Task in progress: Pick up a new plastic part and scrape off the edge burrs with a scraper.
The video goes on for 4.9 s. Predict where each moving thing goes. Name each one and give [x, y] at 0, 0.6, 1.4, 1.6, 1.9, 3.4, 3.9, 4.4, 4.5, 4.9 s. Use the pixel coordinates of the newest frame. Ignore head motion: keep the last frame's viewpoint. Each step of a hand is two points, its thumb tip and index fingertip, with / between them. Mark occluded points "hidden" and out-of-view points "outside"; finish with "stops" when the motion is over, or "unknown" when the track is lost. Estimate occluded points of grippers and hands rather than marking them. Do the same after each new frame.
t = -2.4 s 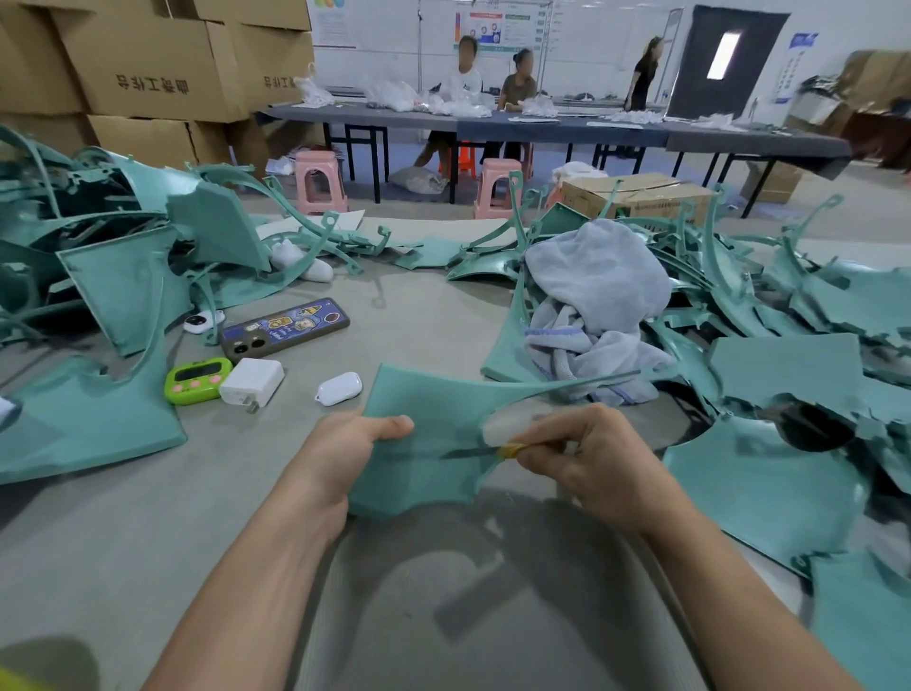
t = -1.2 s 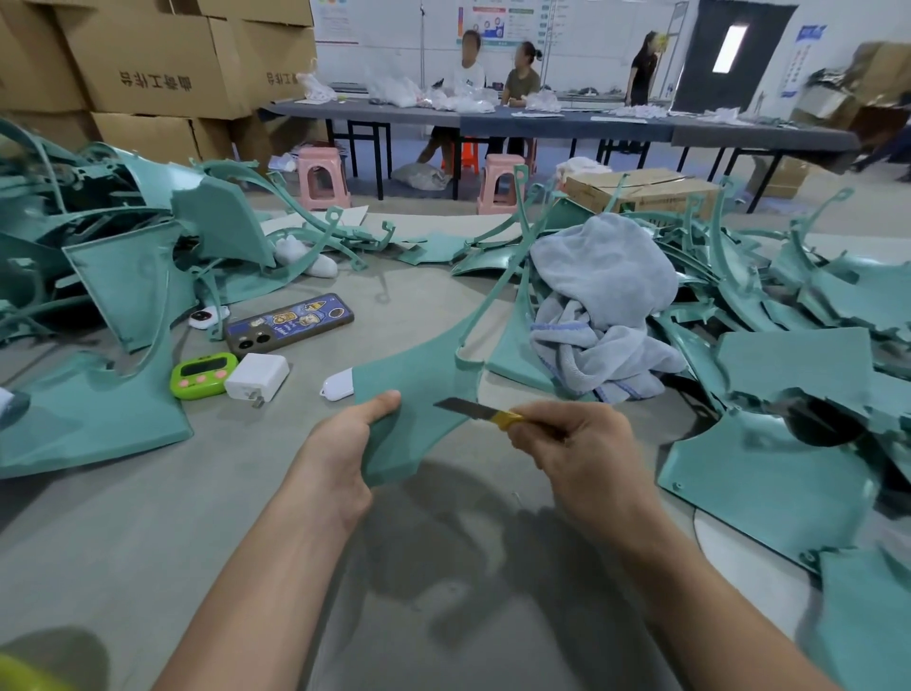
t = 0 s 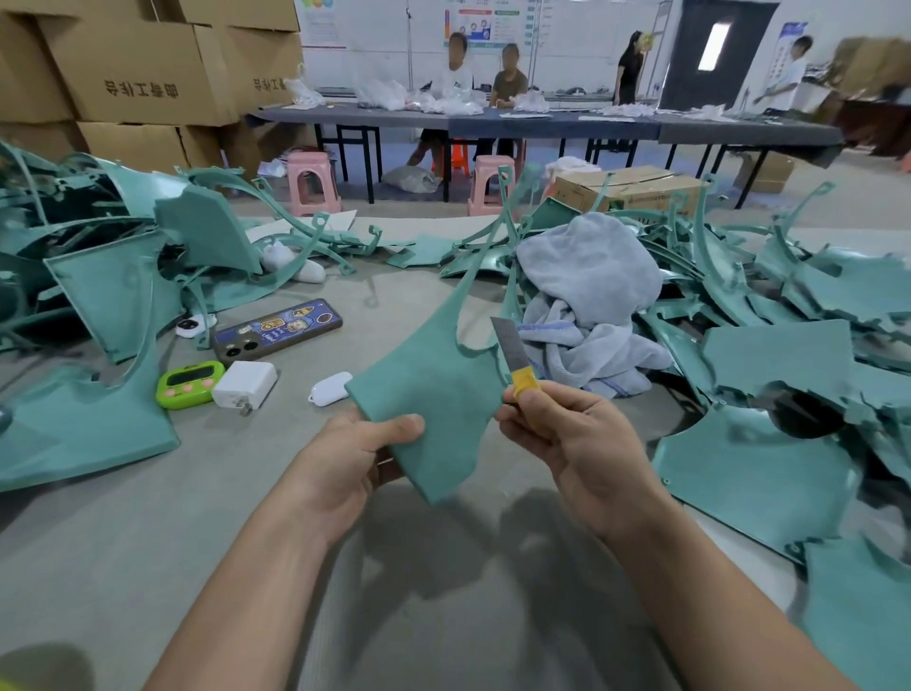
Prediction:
teal plastic part with thin arm: [434, 403] [455, 447] [430, 426] [429, 426] [420, 419] [401, 394] [405, 375] [405, 380] [408, 379] [416, 382]
yellow-handled scraper knife: [522, 378] [524, 389] [498, 405] [515, 400] [532, 384] [521, 405] [538, 382] [517, 378] [500, 394] [485, 411]
left hand: [423, 428]/[428, 397] [422, 436]/[437, 428] [404, 407]/[414, 417] [402, 406]/[414, 416] [384, 405]/[394, 408] [368, 413]/[351, 371] [369, 385]/[371, 362] [364, 393]/[383, 375] [366, 395]/[387, 382] [375, 395]/[392, 379]
right hand: [521, 394]/[505, 398] [516, 399]/[505, 403] [498, 427]/[490, 437] [512, 424]/[502, 431] [521, 409]/[514, 414] [517, 426]/[509, 448] [532, 405]/[522, 428] [521, 392]/[522, 420] [505, 403]/[504, 421] [486, 415]/[486, 432]

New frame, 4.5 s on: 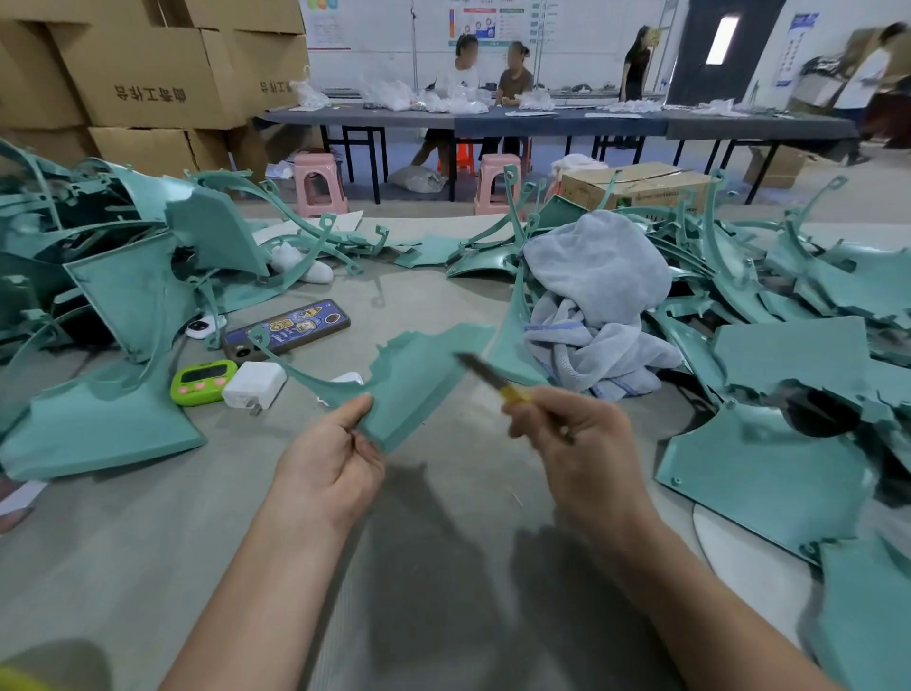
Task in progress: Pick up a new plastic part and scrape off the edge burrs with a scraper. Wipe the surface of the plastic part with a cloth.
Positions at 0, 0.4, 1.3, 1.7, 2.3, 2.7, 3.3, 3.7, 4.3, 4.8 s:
teal plastic part with thin arm: [416, 379] [424, 382] [467, 425] [423, 387] [421, 341] [386, 364] [452, 393] [418, 402] [374, 412] [372, 410]
yellow-handled scraper knife: [510, 393] [491, 410] [518, 498] stops
light blue-grey cloth: [598, 301] [598, 301] [598, 301] [598, 301] [463, 418] [484, 399] [571, 354] [605, 367] [469, 425] [471, 457]
left hand: [374, 395]/[395, 382] [383, 395]/[400, 378] [406, 380]/[453, 385] [392, 384]/[412, 365] [386, 394]/[420, 399] [385, 396]/[405, 400] [424, 433]/[443, 404] [381, 394]/[390, 381] [416, 374]/[460, 386] [338, 349]/[415, 369]
right hand: [513, 402]/[512, 420] [494, 415]/[494, 432] [511, 410]/[497, 397] [529, 370]/[529, 349] [413, 413]/[414, 403] [426, 345]/[431, 334] [592, 274]/[593, 270] [631, 302]/[639, 302] [472, 328]/[466, 351] [406, 528]/[369, 418]

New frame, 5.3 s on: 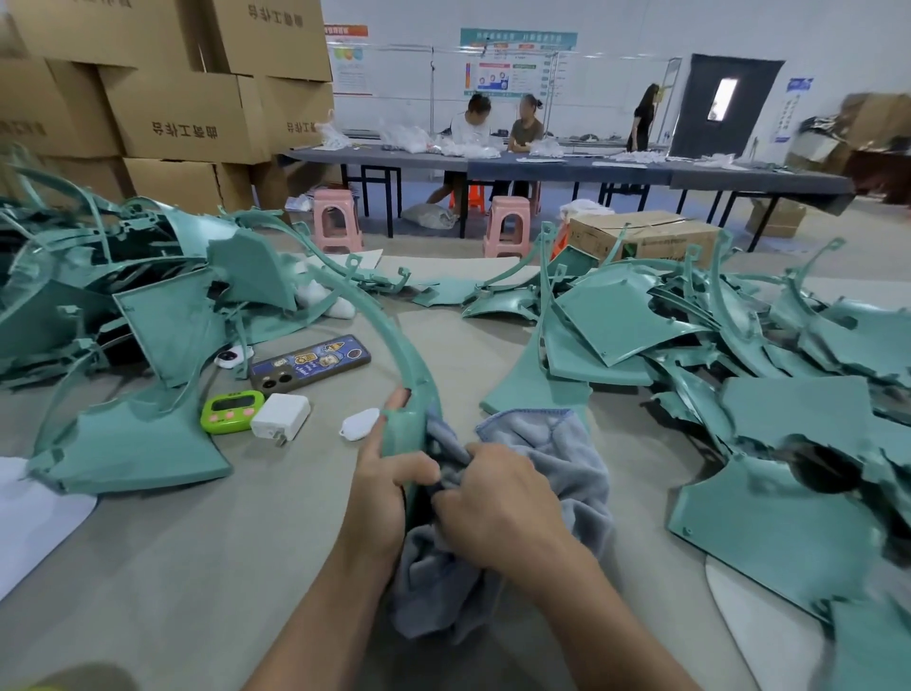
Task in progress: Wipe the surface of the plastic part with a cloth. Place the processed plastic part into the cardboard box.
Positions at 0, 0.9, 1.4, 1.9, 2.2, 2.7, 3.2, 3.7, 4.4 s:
teal plastic part with thin arm: [410, 442] [459, 440] [462, 430] [486, 484] [544, 457] outside hidden outside hidden
light blue-grey cloth: [512, 506] [507, 345] [559, 395] [573, 383] stops
left hand: [441, 462]/[444, 400] [453, 482]/[481, 415] [463, 457]/[455, 390] [439, 410]/[451, 407] [520, 487]/[530, 447] outside outside outside [520, 506]/[527, 496]
right hand: [447, 498]/[460, 492] [477, 283]/[474, 267] [562, 365]/[596, 296] [526, 441]/[504, 447] [600, 432]/[594, 474] outside unknown

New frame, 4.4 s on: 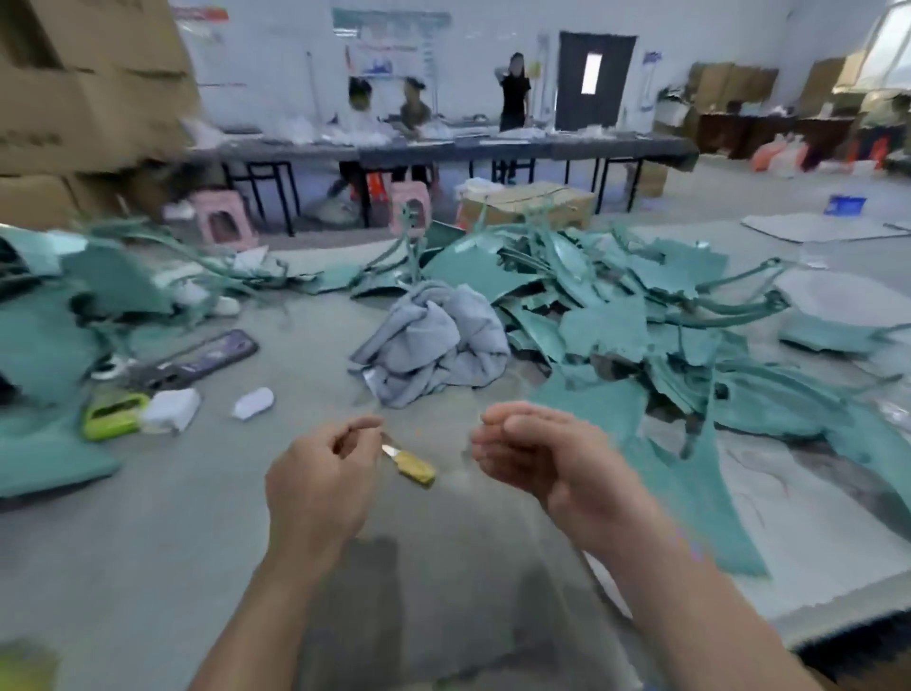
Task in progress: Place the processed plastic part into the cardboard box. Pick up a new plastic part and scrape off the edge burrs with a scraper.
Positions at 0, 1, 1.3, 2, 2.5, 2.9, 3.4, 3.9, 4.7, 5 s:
yellow-handled scraper knife: [404, 462] [404, 462] [404, 462] [404, 462] [404, 462] [395, 457] [433, 360] [390, 376] [386, 382] [388, 373]
teal plastic part with thin arm: [595, 406] [472, 349] [425, 312] [276, 404] [214, 356] [226, 369] [300, 419] [319, 402] [309, 420] [300, 410]
left hand: [375, 427]/[383, 419] [298, 441]/[295, 400] [330, 430]/[333, 388] [269, 413]/[287, 380] [229, 389]/[225, 373] [210, 385]/[219, 399] [282, 405]/[301, 412] [277, 429]/[305, 386] [319, 436]/[323, 418] [291, 415]/[304, 407]
right hand: [495, 439]/[482, 427] [472, 374]/[460, 348] [369, 321]/[337, 277] [307, 394]/[318, 318] [426, 350]/[442, 381] [399, 458]/[417, 459] [434, 382]/[430, 395] [390, 391]/[393, 394] [392, 397]/[390, 408] [395, 388]/[397, 400]

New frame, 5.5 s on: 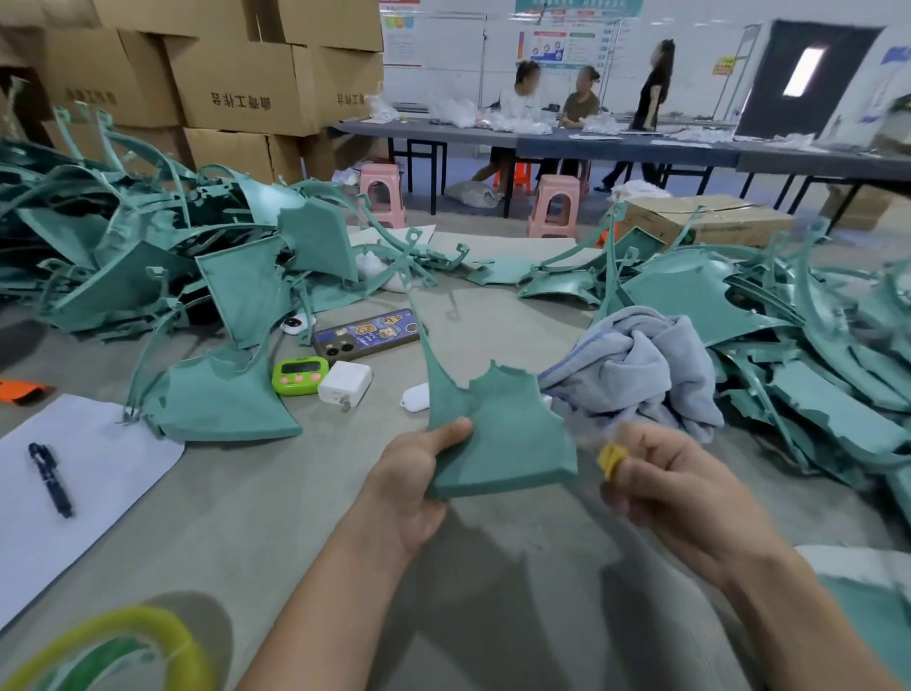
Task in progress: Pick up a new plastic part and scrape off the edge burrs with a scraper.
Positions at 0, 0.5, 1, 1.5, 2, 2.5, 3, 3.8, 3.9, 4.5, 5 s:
yellow-handled scraper knife: [611, 457] [605, 428] [595, 428] [617, 427] [619, 436] [631, 423] [634, 414] [604, 404] [583, 414] [605, 401] [577, 414]
teal plastic part with thin arm: [501, 432] [487, 422] [489, 424] [508, 451] [522, 485] [500, 443] [527, 494] [515, 437] stops
left hand: [474, 428]/[493, 422] [464, 423]/[479, 420] [461, 424]/[478, 422] [484, 439]/[506, 434] [502, 462]/[522, 458] [484, 446]/[500, 446] [505, 474]/[520, 465] [489, 427]/[467, 454] [491, 429]/[469, 457] [486, 425]/[466, 450] [486, 424]/[478, 439]
right hand: [597, 475]/[621, 477] [594, 444]/[612, 461] [579, 450]/[604, 468] [598, 446]/[622, 464] [596, 452]/[620, 471] [604, 447]/[626, 461] [617, 431]/[641, 449] [583, 419]/[591, 450] [568, 426]/[580, 455] [584, 415]/[595, 443] [563, 418]/[581, 445]

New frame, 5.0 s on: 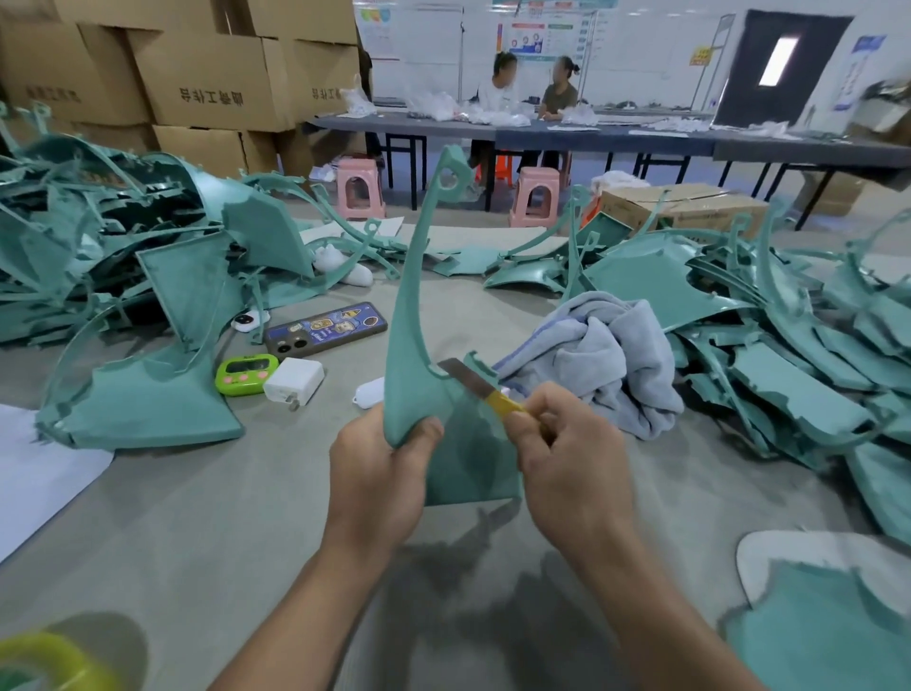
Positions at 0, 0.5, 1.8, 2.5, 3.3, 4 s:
yellow-handled scraper knife: [501, 403] [521, 403] [542, 425] [584, 406] [612, 394] [584, 402]
teal plastic part with thin arm: [458, 430] [455, 431] [445, 462] [438, 466] [435, 470] [400, 385]
left hand: [429, 419]/[422, 434] [427, 420]/[414, 439] [420, 438]/[440, 433] [416, 447]/[432, 441] [414, 450]/[430, 441] [381, 419]/[396, 376]
right hand: [510, 409]/[527, 436] [523, 411]/[539, 440] [554, 431]/[552, 438] [590, 412]/[598, 425] [617, 400]/[634, 432] [585, 414]/[596, 446]

